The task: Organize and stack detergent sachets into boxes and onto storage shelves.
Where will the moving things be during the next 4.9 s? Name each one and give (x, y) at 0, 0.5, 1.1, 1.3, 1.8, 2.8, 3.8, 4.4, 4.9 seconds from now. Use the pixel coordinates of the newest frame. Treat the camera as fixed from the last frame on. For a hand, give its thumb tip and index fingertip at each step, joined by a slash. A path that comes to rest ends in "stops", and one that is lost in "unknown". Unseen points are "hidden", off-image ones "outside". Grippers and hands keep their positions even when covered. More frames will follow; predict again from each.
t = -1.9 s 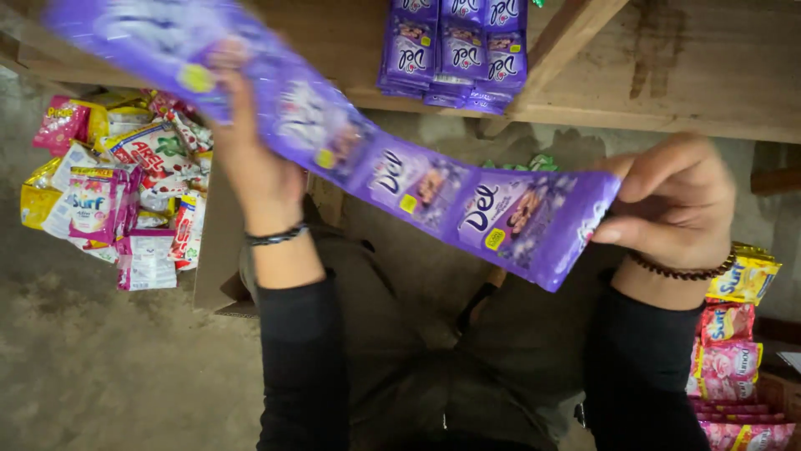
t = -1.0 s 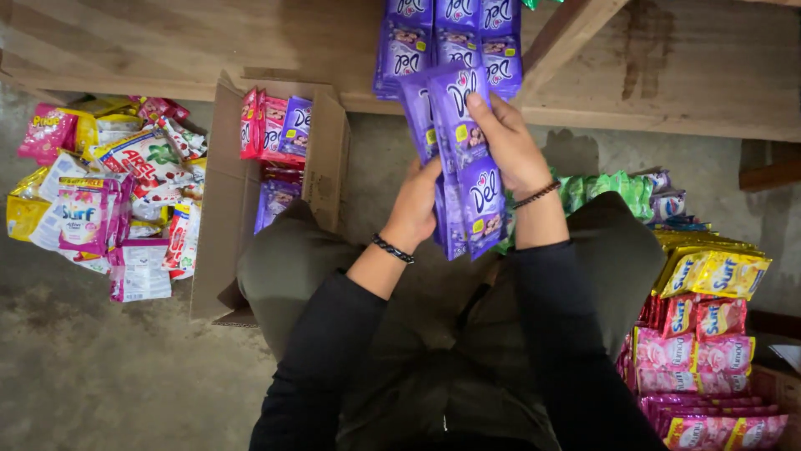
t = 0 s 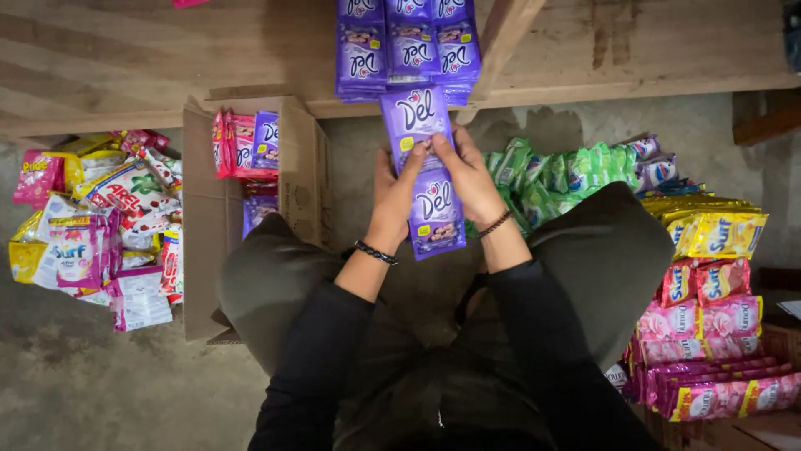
purple Del sachet strip: (425, 169) (404, 116) (467, 39) (469, 40) (470, 42) (436, 20) stops
left hand: (421, 149)/(413, 145) (384, 91)/(383, 81) outside outside (450, 10)/outside (432, 43)/(407, 19) (240, 190)/(233, 158) (264, 290)/(254, 287) (281, 275)/(280, 275)
right hand: (438, 136)/(429, 124) (450, 175)/(442, 165) (474, 91)/(477, 94) (475, 87)/(479, 84) (481, 87)/(490, 85) (486, 107)/(492, 122) (304, 181)/(297, 176) (261, 268)/(252, 264) (270, 268)/(254, 249)

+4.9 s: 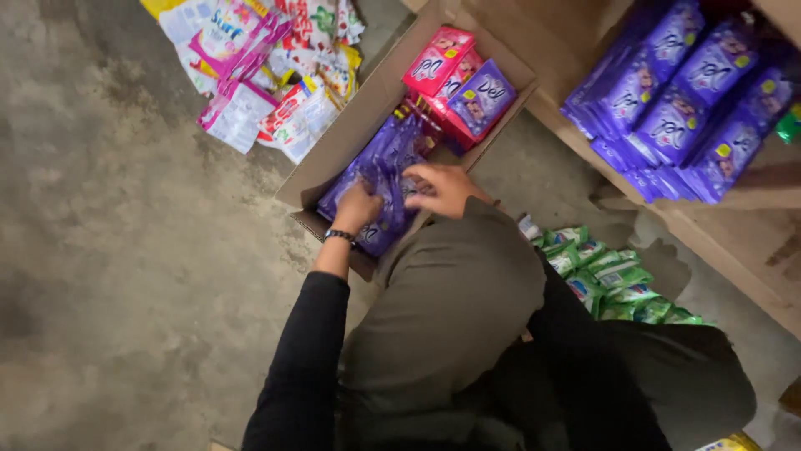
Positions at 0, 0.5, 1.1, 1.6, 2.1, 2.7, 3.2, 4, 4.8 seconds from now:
purple Del sachet strip: (379, 182) (542, 142) outside (771, 169) (728, 190) (717, 203) (606, 153) outside outside
left hand: (375, 198)/(371, 197) (511, 159)/(509, 84) (793, 142)/outside (663, 25)/(736, 45) (702, 74)/(770, 116) (717, 151)/(722, 99) outside (715, 160)/(725, 110) (707, 219)/(723, 183)
right hand: (408, 200)/(405, 170) (594, 129)/(592, 120) outside (721, 247)/(725, 210) (637, 211)/(659, 194) (676, 200)/(667, 198) (531, 280)/(522, 260) outside outside

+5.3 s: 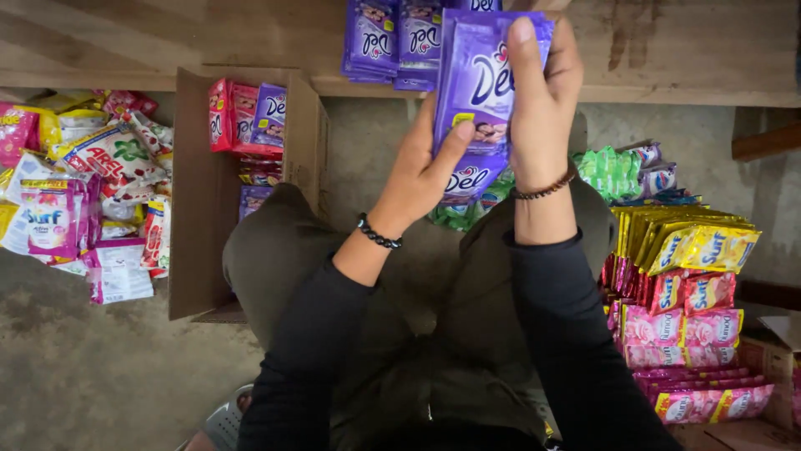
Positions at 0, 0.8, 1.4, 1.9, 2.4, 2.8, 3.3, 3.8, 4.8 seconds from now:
purple Del sachet strip: (482, 106) (341, 98) (291, 118) (451, 127) (422, 117) (382, 120) (389, 140) (396, 154) (380, 46)
left hand: (463, 124)/(456, 81) (311, 68)/(308, 47) (145, 65)/(106, 70) (412, 105)/(423, 84) (404, 105)/(414, 92) (342, 101)/(376, 89) (345, 109)/(396, 95) (365, 118)/(394, 109) outside
right hand: (519, 32)/(510, 37) (402, 198)/(392, 171) (500, 213)/(487, 144) (502, 68)/(487, 21) (505, 81)/(521, 39) (434, 178)/(440, 138) (440, 169)/(413, 185) (439, 178)/(417, 177) (424, 114)/(413, 108)

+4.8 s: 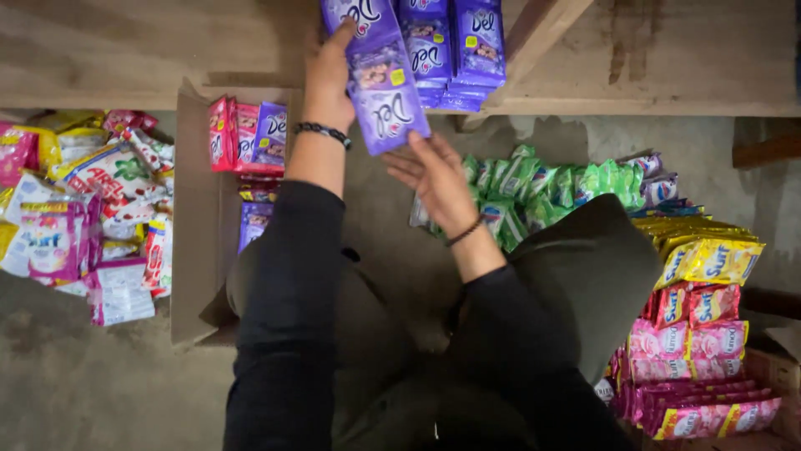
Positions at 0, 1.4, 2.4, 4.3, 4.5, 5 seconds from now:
purple Del sachet strip: (376, 69) (387, 68) (396, 48) stops
purple Del sachet strip: hidden hidden (283, 290) (612, 210) (699, 231) (606, 200)
left hand: (349, 21)/(340, 10) (384, 31)/(357, 7) (290, 313)/(290, 312) (672, 132)/(621, 134) (720, 223)/outside (422, 216)/(431, 189)
right hand: (418, 138)/(407, 131) (406, 115)/(406, 125) (288, 282)/(279, 282) (797, 236)/(646, 155) (690, 255)/(768, 98) outside

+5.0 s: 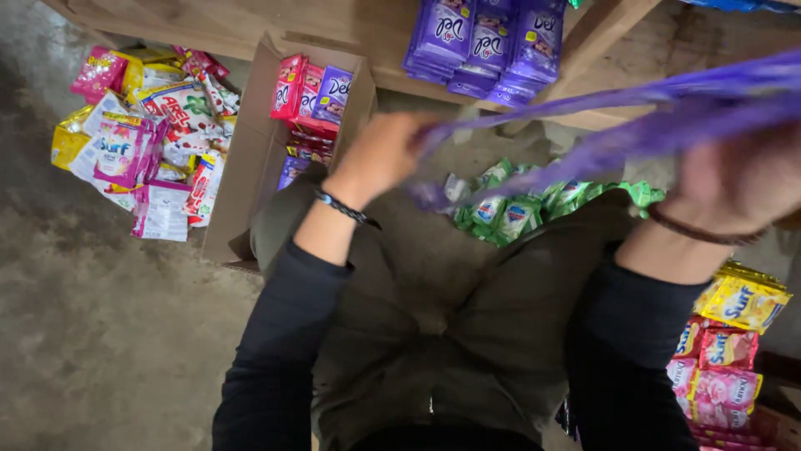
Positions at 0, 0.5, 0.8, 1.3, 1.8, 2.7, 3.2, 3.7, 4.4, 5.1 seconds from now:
purple Del sachet strip: (588, 132) (466, 155) (446, 115) (441, 114) (444, 110) (329, 76) (497, 104) (501, 115) (370, 82) (334, 101)
left hand: (432, 139)/(443, 118) (361, 4)/outside (446, 95)/(476, 19) (384, 49)/(430, 24) (454, 77)/(472, 48) outside (465, 101)/(484, 86) (505, 131)/(515, 114) (335, 46)/(373, 26) (185, 40)/(202, 1)
right hand: outside/(798, 77) (627, 173)/(590, 178) (514, 144)/(522, 82) (455, 140)/(445, 129) (454, 134)/(441, 128) (568, 212)/(568, 152) (566, 107)/(622, 63) (538, 61)/(598, 35) (441, 213)/(436, 190) (562, 209)/(561, 172)

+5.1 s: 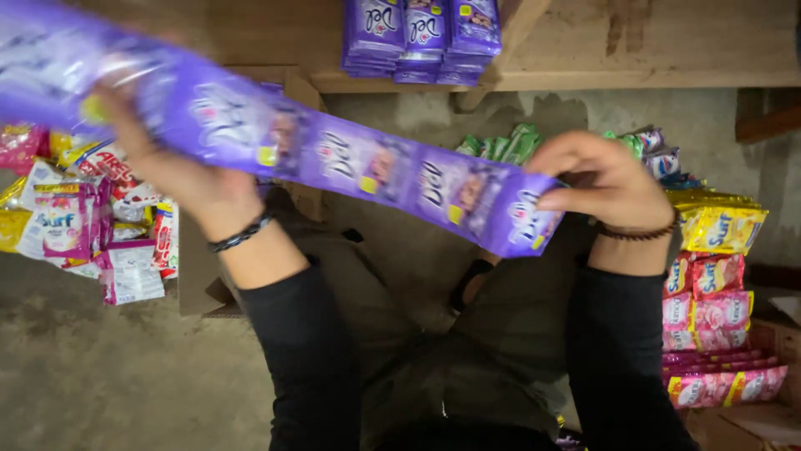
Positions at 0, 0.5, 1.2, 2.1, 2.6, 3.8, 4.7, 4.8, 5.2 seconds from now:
purple Del sachet strip: (282, 138) (428, 116) (396, 117) (429, 131) (415, 120) (455, 194) (423, 47) (421, 34) (426, 45)
left hand: (99, 100)/(110, 50) (385, 102)/(434, 83) (396, 100)/(402, 80) (409, 124)/(436, 111) (391, 115)/(420, 101) (423, 163)/(415, 107) (393, 10)/outside outside outside
right hand: (543, 206)/(535, 168) (457, 0)/outside (445, 106)/(456, 71) (482, 83)/(486, 67) (455, 107)/(453, 92) (487, 205)/(467, 137) (453, 116)/(469, 86) (452, 97)/(481, 70) (447, 93)/(449, 95)

